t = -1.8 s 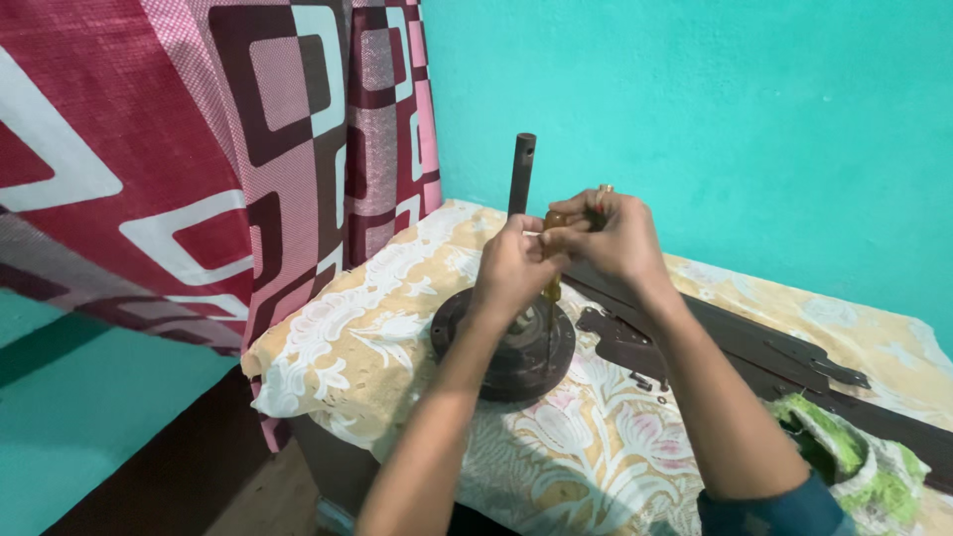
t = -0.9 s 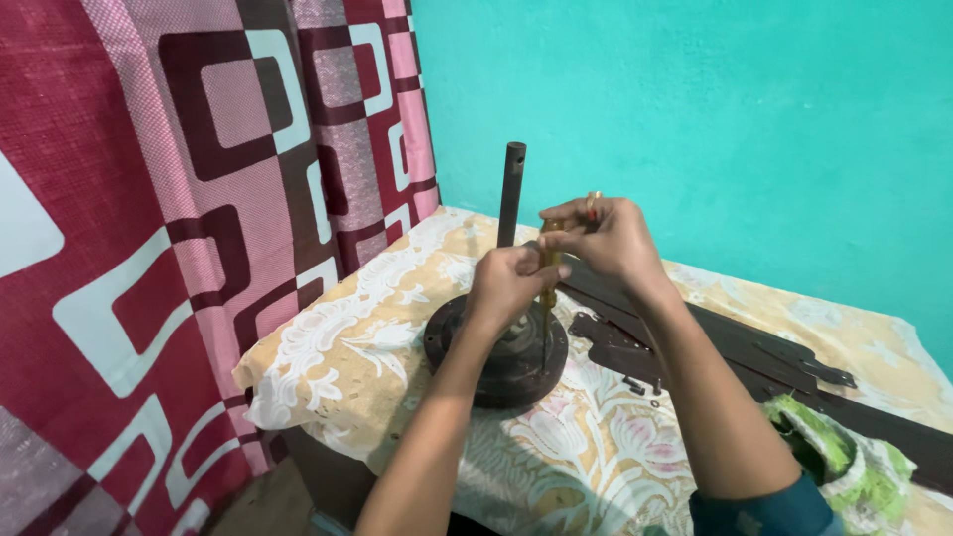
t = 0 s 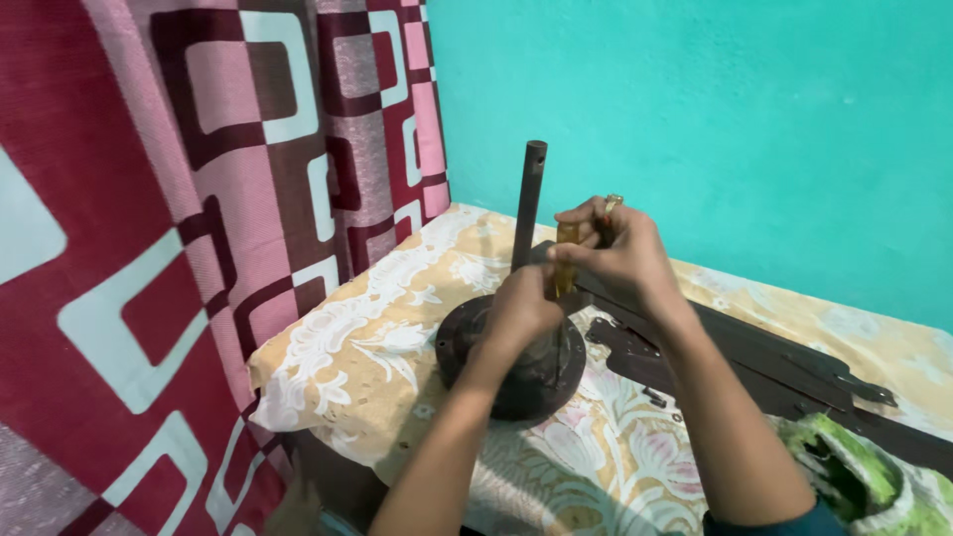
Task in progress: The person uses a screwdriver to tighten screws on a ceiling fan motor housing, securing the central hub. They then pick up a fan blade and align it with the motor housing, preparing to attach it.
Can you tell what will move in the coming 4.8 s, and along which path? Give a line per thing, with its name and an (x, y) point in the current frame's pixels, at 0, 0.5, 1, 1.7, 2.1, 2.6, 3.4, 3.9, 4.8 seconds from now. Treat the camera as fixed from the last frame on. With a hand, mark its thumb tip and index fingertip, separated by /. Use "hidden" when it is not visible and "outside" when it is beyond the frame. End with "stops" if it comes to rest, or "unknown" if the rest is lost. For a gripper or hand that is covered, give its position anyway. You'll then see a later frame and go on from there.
yellow-handled screwdriver: (563, 289) (554, 286) (560, 283) (564, 284) (570, 279) (557, 282) (562, 289) (571, 290) (581, 297)
left hand: (578, 303)/(561, 288) (573, 291)/(563, 276) (576, 294)/(558, 283) (570, 297)/(556, 282) (579, 297)/(570, 277) (560, 304)/(546, 289) (558, 312)/(558, 300) (557, 324)/(558, 308) (553, 323)/(570, 301)
right hand: (551, 248)/(558, 223) (549, 248)/(553, 222) (551, 250)/(569, 224) (554, 246)/(571, 216) (565, 242)/(592, 224) (549, 243)/(553, 216) (553, 249)/(572, 217) (557, 250)/(590, 219) (571, 252)/(608, 232)

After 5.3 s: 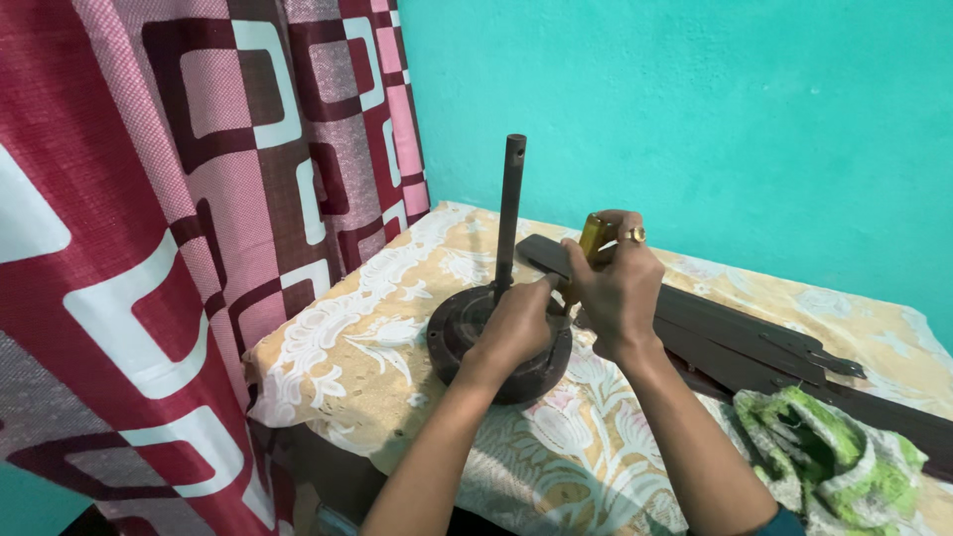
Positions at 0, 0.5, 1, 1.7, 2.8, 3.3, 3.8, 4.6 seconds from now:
yellow-handled screwdriver: (573, 283) (568, 279) (534, 253) (487, 276) (473, 236) (489, 261) (622, 257) (678, 308)
left hand: (548, 314)/(561, 288) (544, 314)/(560, 286) (507, 284)/(441, 251) (523, 286)/(517, 304) (523, 282)/(516, 299) (526, 281)/(518, 299) (528, 278)/(516, 293) (532, 303)/(505, 294)
right hand: (566, 239)/(601, 220) (562, 241)/(598, 221) (537, 242)/(522, 223) (537, 194)/(527, 229) (554, 214)/(544, 241) (577, 214)/(562, 236) (663, 216)/(666, 241) (641, 357)/(636, 358)

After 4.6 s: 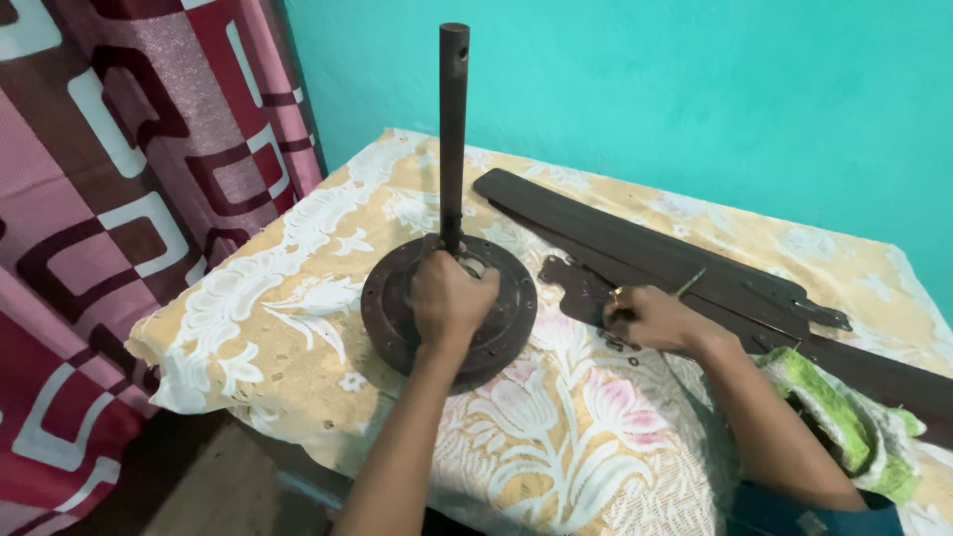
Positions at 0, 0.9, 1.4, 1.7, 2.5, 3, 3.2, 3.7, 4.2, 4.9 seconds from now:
yellow-handled screwdriver: (677, 293) (666, 298) (670, 314) (670, 314) (670, 314) (670, 314) (670, 314) (670, 314) (675, 314) (659, 304)
small dark screw: hidden hidden (546, 287) (534, 298) (530, 312) (529, 312) (532, 309) (526, 316) hidden hidden
left hand: (487, 268)/(454, 257) (478, 270)/(446, 267) (465, 289)/(464, 258) (458, 291)/(464, 261) (460, 290)/(465, 259) (462, 289)/(465, 257) (462, 289)/(465, 258) (463, 292)/(465, 259) (475, 269)/(387, 214) (608, 276)/(604, 207)
right hand: (615, 323)/(610, 323) (648, 358)/(642, 345) (557, 282)/(546, 273) (542, 301)/(534, 290) (535, 313)/(531, 308) (537, 316)/(535, 307) (539, 311)/(530, 302) (534, 315)/(526, 306) (637, 335)/(644, 289) (655, 246)/(657, 231)

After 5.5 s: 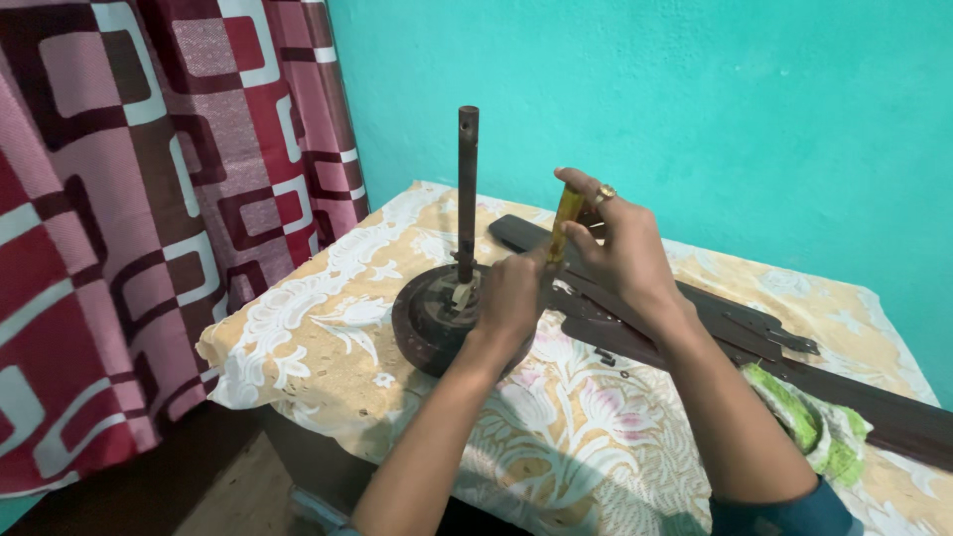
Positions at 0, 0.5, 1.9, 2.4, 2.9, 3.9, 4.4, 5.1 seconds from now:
left hand: (554, 267)/(557, 255) (546, 270)/(550, 251) (547, 264)/(549, 260) (556, 259)/(549, 233) (548, 248)/(550, 224) stops
right hand: (564, 226)/(562, 166) (566, 225)/(575, 172) (562, 217)/(568, 173) (565, 211)/(560, 182) (565, 203)/(563, 175) stops

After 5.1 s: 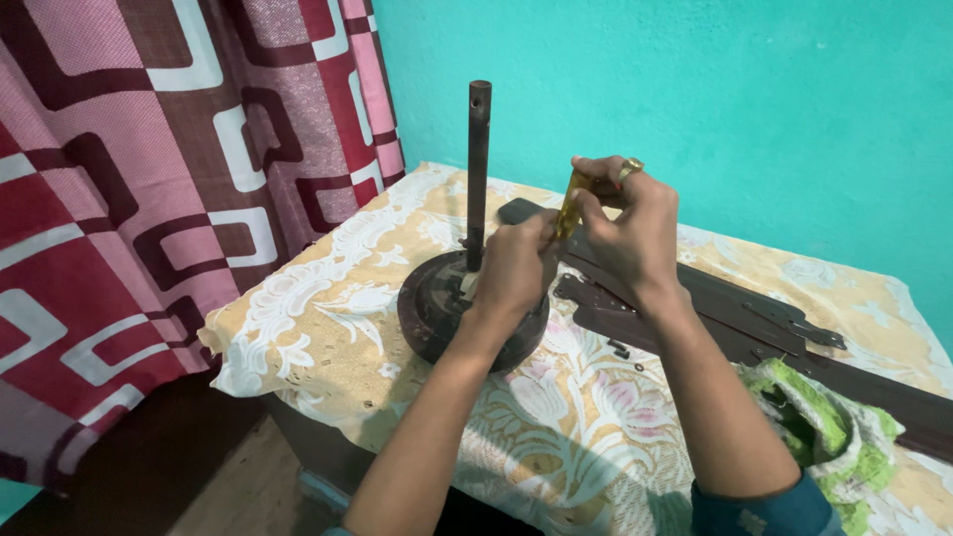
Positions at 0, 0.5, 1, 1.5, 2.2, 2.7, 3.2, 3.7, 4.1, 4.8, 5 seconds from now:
left hand: (564, 241)/(563, 215) (548, 235)/(552, 212) (548, 241)/(550, 212) (558, 239)/(561, 219) (555, 239)/(559, 212) (562, 244)/(557, 206) (564, 242)/(566, 225) (571, 248)/(561, 234) (565, 243)/(561, 234) (560, 246)/(559, 238) (559, 250)/(556, 243)
right hand: (579, 190)/(578, 161) (552, 177)/(556, 158) (544, 184)/(550, 154) (543, 181)/(550, 151) (545, 177)/(557, 154) (563, 185)/(572, 155) (568, 183)/(568, 143) (560, 186)/(561, 148) (554, 187)/(560, 144) (551, 177)/(563, 156) (549, 177)/(562, 157)

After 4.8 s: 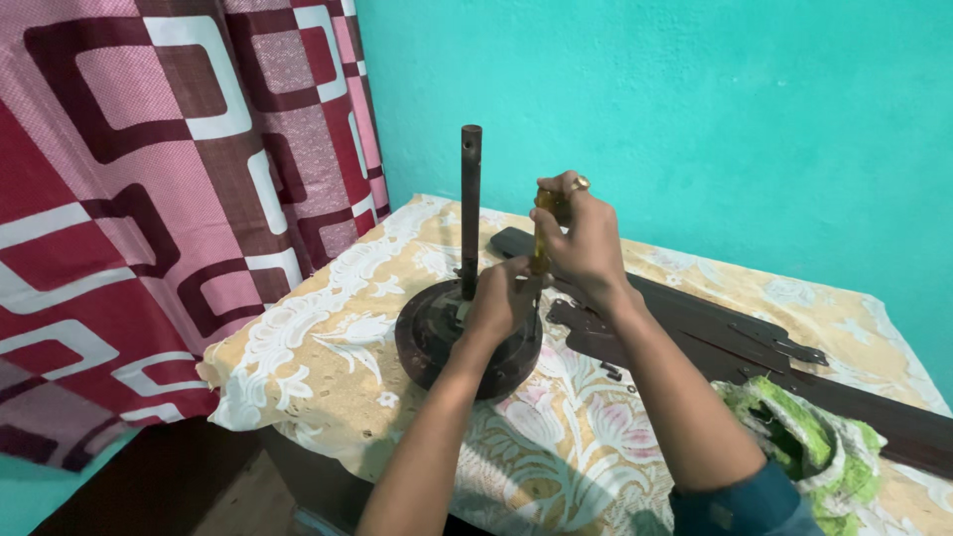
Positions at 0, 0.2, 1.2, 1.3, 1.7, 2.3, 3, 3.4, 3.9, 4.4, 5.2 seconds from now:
yellow-handled screwdriver: (539, 258) (539, 259) (536, 263) (536, 263) (537, 263) (530, 255) (531, 260) (507, 252) (517, 258) (526, 260) (550, 259)
left hand: (548, 274)/(548, 266) (548, 278)/(545, 271) (549, 278)/(543, 276) (549, 278)/(541, 279) (547, 279)/(542, 275) (536, 262)/(536, 252) (538, 268)/(532, 241) (519, 254)/(505, 232) (529, 263)/(515, 235) (538, 265)/(525, 242) (560, 266)/(549, 239)
right hand: (537, 210)/(547, 191) (535, 210)/(547, 192) (535, 214)/(545, 195) (534, 214)/(544, 194) (535, 215)/(542, 199) (526, 212)/(530, 195) (533, 224)/(535, 199) (549, 316)/(543, 309) (542, 330)/(542, 330) (548, 321)/(542, 315) (539, 306)/(551, 306)

